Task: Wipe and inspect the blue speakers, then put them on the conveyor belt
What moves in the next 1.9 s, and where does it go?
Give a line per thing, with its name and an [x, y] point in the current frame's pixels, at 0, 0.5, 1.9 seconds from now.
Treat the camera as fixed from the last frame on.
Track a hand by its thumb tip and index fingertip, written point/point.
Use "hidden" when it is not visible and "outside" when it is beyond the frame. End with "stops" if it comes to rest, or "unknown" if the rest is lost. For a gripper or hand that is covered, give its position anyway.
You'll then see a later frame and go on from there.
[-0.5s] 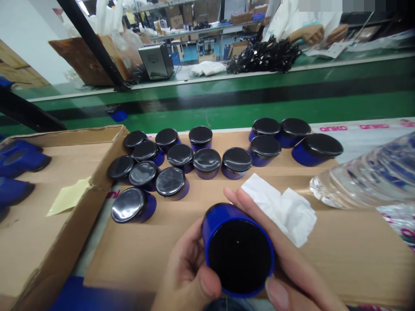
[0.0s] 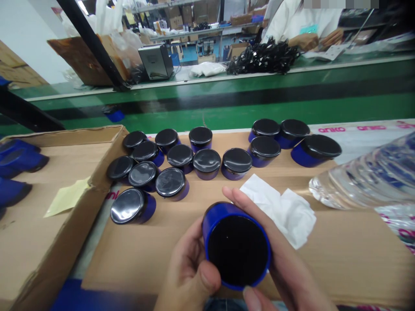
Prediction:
blue cylindrical speaker with black ends: [236, 244] [235, 247] [234, 260]
right hand: [239, 285]/[242, 204] [256, 247]/[237, 201] [249, 294]/[237, 203]

